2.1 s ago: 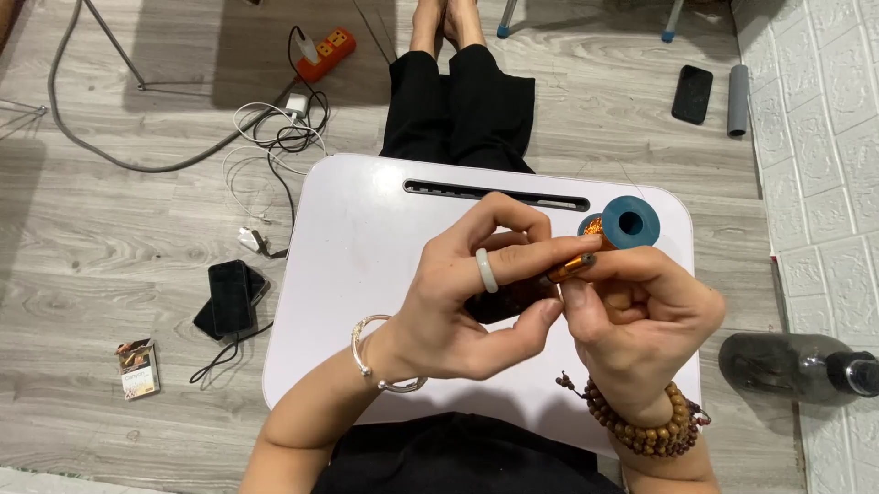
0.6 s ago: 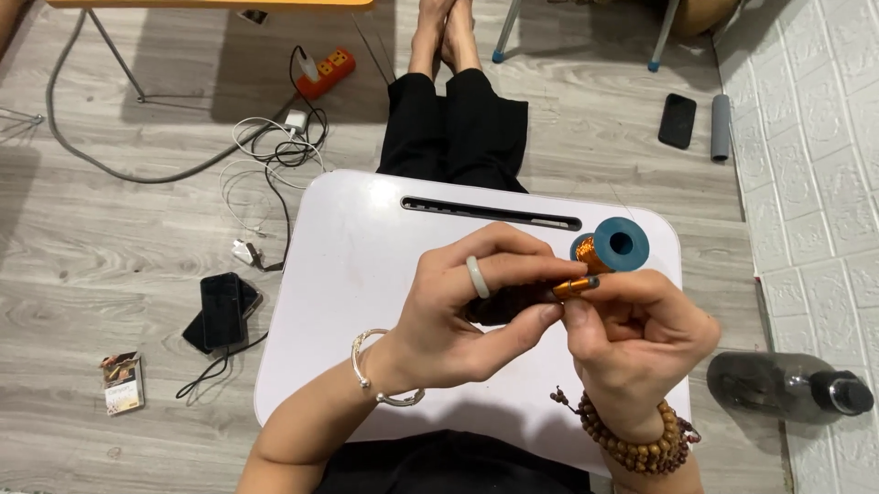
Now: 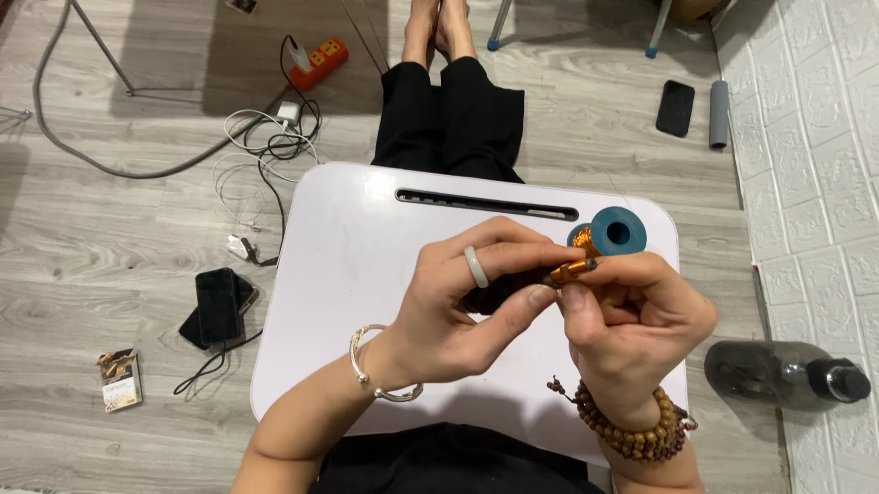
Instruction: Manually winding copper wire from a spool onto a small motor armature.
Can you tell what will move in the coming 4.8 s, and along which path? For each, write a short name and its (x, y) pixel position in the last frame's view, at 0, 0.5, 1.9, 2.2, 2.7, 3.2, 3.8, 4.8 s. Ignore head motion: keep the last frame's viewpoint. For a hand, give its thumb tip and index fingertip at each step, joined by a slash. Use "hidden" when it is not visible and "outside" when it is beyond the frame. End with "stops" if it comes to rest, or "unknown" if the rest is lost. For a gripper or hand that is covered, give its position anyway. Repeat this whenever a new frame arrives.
left hand: (551, 302)/(573, 258) (545, 317)/(565, 265) (536, 297)/(561, 265) (535, 297)/(567, 264) (547, 308)/(550, 263) (537, 291)/(561, 259) (537, 311)/(542, 269) (539, 309)/(562, 280)
right hand: (569, 286)/(583, 278) (564, 292)/(580, 285) (564, 292)/(579, 279) (570, 293)/(584, 280) (565, 287)/(580, 280) (563, 284)/(579, 277) (558, 290)/(570, 278) (577, 302)/(589, 286)

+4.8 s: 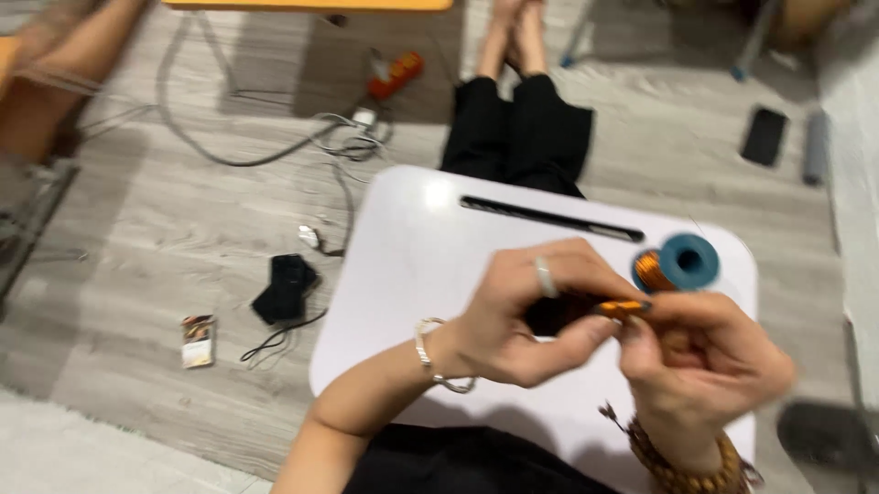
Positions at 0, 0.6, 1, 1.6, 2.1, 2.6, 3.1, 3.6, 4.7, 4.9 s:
small motor armature with copper windings: (584, 310) (614, 313) (591, 300) (566, 301) (587, 299) (583, 303) (603, 295) (602, 291) (570, 288) (582, 288)
left hand: (598, 330)/(629, 303) (622, 331)/(641, 297) (602, 308)/(623, 284) (576, 317)/(606, 299) (601, 311)/(637, 277) (590, 322)/(634, 287) (612, 314)/(646, 272) (607, 306)/(638, 272) (578, 305)/(612, 269) (585, 305)/(620, 267)
right hand: (634, 328)/(650, 313) (687, 300)/(693, 278) (667, 305)/(672, 285) (620, 310)/(625, 290) (637, 293)/(643, 275) (643, 302)/(651, 288) (700, 304)/(709, 294) (695, 288)/(694, 274) (617, 310)/(633, 285) (604, 311)/(624, 291)

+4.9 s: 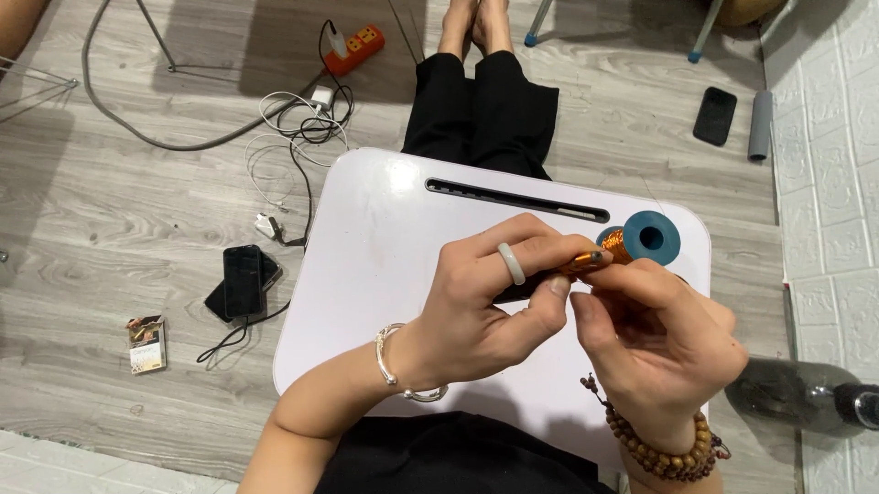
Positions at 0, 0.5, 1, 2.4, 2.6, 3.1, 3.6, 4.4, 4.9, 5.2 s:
small motor armature with copper windings: (554, 272) (555, 274) (532, 266) (498, 246) (507, 252) (500, 246) (505, 252) (487, 252) (492, 260) (485, 255)
thin copper wire strand: (584, 280) (587, 279) (573, 258) (616, 243) (624, 237) (621, 244) (636, 240) (645, 238) (656, 235) (654, 237)
left hand: (558, 288)/(589, 249) (563, 294)/(602, 250) (563, 279)/(565, 241) (533, 258)/(538, 210) (523, 273)/(557, 228) (533, 269)/(549, 210) (533, 280)/(542, 232) (528, 274)/(535, 234) (528, 277)/(541, 236) (529, 273)/(541, 240)
right hand: (575, 293)/(593, 272) (586, 289)/(604, 276) (584, 267)/(598, 258) (661, 242)/(681, 242) (685, 235)/(698, 232) (703, 247)/(719, 243) (725, 235)/(736, 237) (734, 237)/(748, 238) (761, 232)/(776, 229) (761, 230)/(776, 228)

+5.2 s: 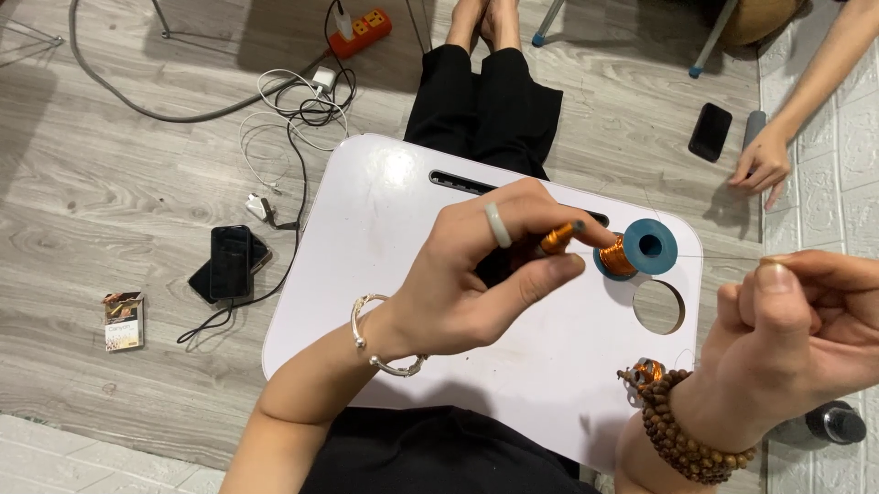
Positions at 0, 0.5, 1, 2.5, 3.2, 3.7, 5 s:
small motor armature with copper windings: (536, 250) (539, 257) (543, 239) (571, 279) (572, 265) (565, 260) (557, 263)
thin copper wire strand: (681, 257) (682, 259) (689, 251) (607, 287) (621, 287) (621, 287) (635, 281)
left hand: (578, 273)/(598, 242) (573, 286)/(603, 243) (549, 261)/(595, 209) (598, 302)/(619, 251) (587, 289)/(611, 247) (590, 276)/(600, 238) (583, 283)/(597, 239)
right hand: (791, 262)/(806, 262) (794, 262)/(812, 266) (816, 262)/(821, 264) (615, 285)/(648, 259) (652, 299)/(676, 298) (656, 304)/(682, 313) (689, 291)/(701, 305)

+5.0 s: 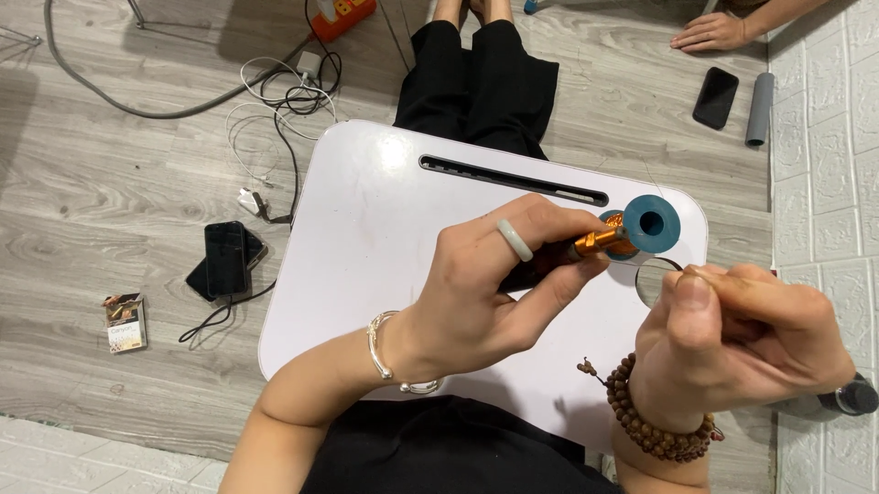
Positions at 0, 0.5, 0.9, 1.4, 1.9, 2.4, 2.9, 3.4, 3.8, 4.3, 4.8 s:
small motor armature with copper windings: (560, 255) (571, 260) (563, 250) (569, 259) (568, 290) (568, 289) (584, 283) (583, 287) (555, 291) (549, 287) (559, 278)
thin copper wire strand: (648, 265) (658, 263) (662, 260) (658, 267) (647, 275) (642, 282) (645, 281) (640, 283) (630, 288) (626, 279) (640, 290)
left hand: (590, 275)/(604, 229) (584, 279)/(621, 236) (592, 269)/(606, 223) (606, 282)/(619, 238) (611, 322)/(623, 255) (607, 319)/(612, 266) (603, 317)/(630, 269) (600, 304)/(644, 264) (561, 319)/(612, 297) (554, 309)/(606, 289) (557, 294)/(618, 265)
right hand: (708, 274)/(721, 289) (723, 266)/(744, 282) (732, 273)/(745, 292) (725, 269)/(742, 286) (703, 272)/(725, 294) (702, 270)/(720, 281) (698, 272)/(714, 287) (697, 272)/(710, 283) (680, 285)/(699, 294) (656, 276)/(674, 281) (595, 300)/(638, 256)

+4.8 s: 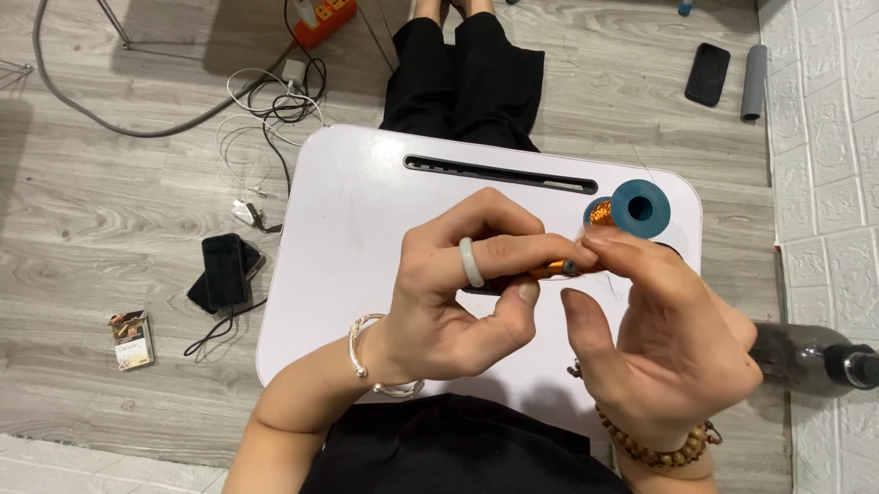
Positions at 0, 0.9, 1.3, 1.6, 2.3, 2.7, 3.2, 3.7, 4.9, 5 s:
small motor armature with copper windings: (522, 276) (522, 286) (522, 293) (520, 289) (518, 299) (524, 306) (523, 301) (541, 299) (523, 270) (523, 269)
left hand: (524, 290)/(576, 258) (527, 305)/(581, 271) (525, 312)/(582, 283) (530, 314)/(582, 281) (529, 324)/(583, 286) (530, 332)/(592, 294) (529, 326)/(588, 288) (555, 325)/(609, 265) (534, 291)/(572, 263) (530, 289)/(572, 261)
right hand: (564, 294)/(602, 246) (561, 288)/(589, 307) (566, 295)/(594, 322) (563, 295)/(596, 315) (564, 311)/(591, 327) (576, 318)/(606, 319) (572, 308)/(596, 325) (588, 298)/(609, 303) (562, 283)/(588, 285) (561, 283)/(584, 281)

